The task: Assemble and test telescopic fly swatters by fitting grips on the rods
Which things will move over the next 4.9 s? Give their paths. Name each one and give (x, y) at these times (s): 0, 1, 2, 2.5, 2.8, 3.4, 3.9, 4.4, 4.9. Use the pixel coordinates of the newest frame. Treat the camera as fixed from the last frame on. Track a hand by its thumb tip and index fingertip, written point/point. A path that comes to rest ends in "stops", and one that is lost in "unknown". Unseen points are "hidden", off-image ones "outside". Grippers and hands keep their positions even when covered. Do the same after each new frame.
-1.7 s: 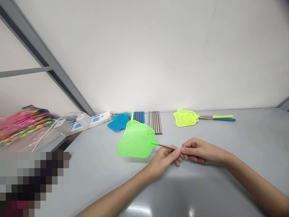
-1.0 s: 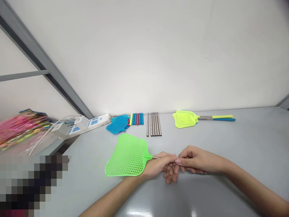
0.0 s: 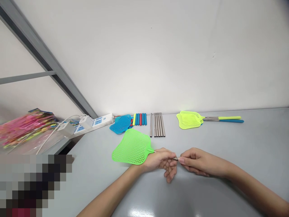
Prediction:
green telescopic fly swatter: (135, 148) (133, 146) (131, 145) (130, 144) (130, 144) (122, 152) (120, 148) stops
left hand: (177, 155)/(170, 166) (173, 151)/(166, 163) (169, 149)/(163, 159) (167, 147)/(160, 156) (167, 147)/(160, 156) (182, 160)/(173, 171) (180, 156)/(183, 177) (180, 158)/(185, 175) (180, 158)/(186, 174)
right hand: (180, 161)/(193, 170) (183, 160)/(196, 169) (185, 158)/(199, 167) (187, 157)/(200, 166) (187, 157)/(199, 166) (184, 163)/(196, 173) (181, 164)/(185, 178) stops

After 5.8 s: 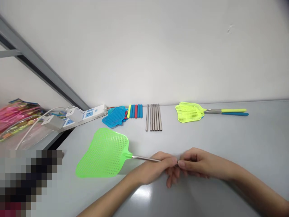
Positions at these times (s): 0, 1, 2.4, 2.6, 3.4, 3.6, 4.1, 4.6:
green telescopic fly swatter: (109, 153) (106, 150) (108, 148) (107, 148) (101, 152) (98, 149) (104, 142) (104, 145)
left hand: (177, 160)/(178, 179) (170, 153)/(164, 166) (168, 151)/(160, 162) (167, 151)/(158, 161) (177, 158)/(169, 172) (179, 160)/(175, 175) (176, 156)/(177, 172) (177, 157)/(175, 172)
right hand: (178, 165)/(185, 178) (176, 157)/(184, 169) (184, 157)/(193, 169) (185, 158)/(194, 169) (183, 161)/(191, 175) (181, 164)/(187, 177) (179, 160)/(183, 173) (181, 161)/(190, 175)

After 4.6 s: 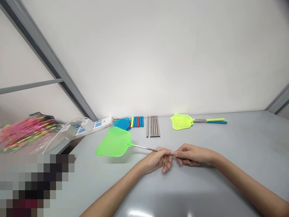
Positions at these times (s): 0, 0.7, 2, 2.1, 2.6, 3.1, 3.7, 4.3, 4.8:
green telescopic fly swatter: (117, 142) (118, 143) (117, 145) (116, 146) (117, 144) (117, 143) (117, 144) (117, 144) (114, 148)
left hand: (171, 153)/(170, 163) (171, 153)/(171, 164) (172, 154)/(176, 166) (172, 153)/(176, 166) (171, 148)/(174, 166) (171, 148)/(173, 165) (171, 149)/(173, 166) (171, 149)/(174, 166) (172, 149)/(172, 177)
right hand: (174, 154)/(182, 167) (174, 156)/(176, 164) (173, 155)/(175, 166) (173, 155)/(175, 166) (175, 157)/(181, 166) (175, 156)/(181, 166) (175, 156)/(181, 166) (175, 155)/(181, 166) (175, 158)/(179, 167)

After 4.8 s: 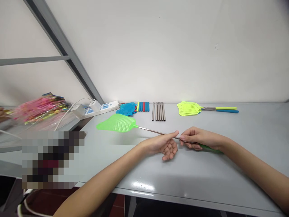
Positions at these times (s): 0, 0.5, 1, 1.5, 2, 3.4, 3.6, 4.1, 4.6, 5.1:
green telescopic fly swatter: (120, 124) (126, 130) (126, 135) (127, 135) (130, 125) (129, 124) (128, 124) (127, 123) (129, 126) (129, 127)
left hand: (177, 130)/(176, 153) (185, 138)/(183, 147) (179, 142)/(174, 145) (179, 141)/(173, 144) (179, 137)/(170, 139) (175, 134)/(163, 137) (174, 133)/(162, 136) (172, 133)/(161, 136) (175, 134)/(165, 138) (175, 135)/(166, 137)
right hand: (180, 137)/(183, 146) (181, 140)/(187, 149) (180, 141)/(183, 149) (179, 140)/(183, 149) (180, 136)/(187, 144) (184, 136)/(192, 143) (185, 135)/(193, 142) (185, 135)/(192, 143) (186, 137)/(190, 144) (185, 136)/(188, 143)

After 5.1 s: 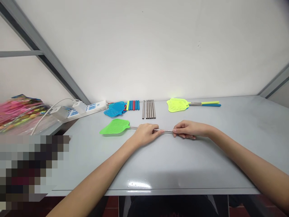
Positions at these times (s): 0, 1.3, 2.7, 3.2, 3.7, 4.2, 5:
green telescopic fly swatter: (117, 127) (119, 124) (117, 127) (115, 130) (111, 133) (110, 133) (106, 129)
left hand: (164, 131)/(156, 135) (162, 132)/(155, 137) (162, 131)/(155, 137) (163, 134)/(156, 139) (165, 136)/(160, 140) stops

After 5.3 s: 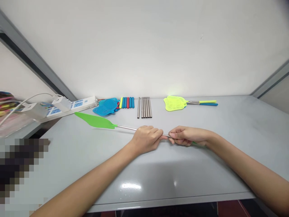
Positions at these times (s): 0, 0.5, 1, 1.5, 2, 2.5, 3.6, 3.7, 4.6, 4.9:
green telescopic fly swatter: (99, 122) (101, 116) (102, 107) (101, 107) (101, 108) (98, 107) (96, 107) (97, 107) (100, 106) (99, 106)
left hand: (165, 136)/(157, 139) (163, 133)/(154, 135) (162, 131)/(151, 130) (161, 130)/(150, 128) (160, 130)/(148, 127) (157, 128)/(145, 125) (149, 123)/(140, 124) (148, 122)/(139, 124) (142, 114)/(136, 121) (140, 113)/(134, 120)
right hand: (169, 135)/(175, 144) (168, 133)/(170, 142) (165, 131)/(174, 137) (166, 131)/(175, 137) (168, 131)/(176, 137) (170, 131)/(178, 137) (172, 130)/(181, 137) stops

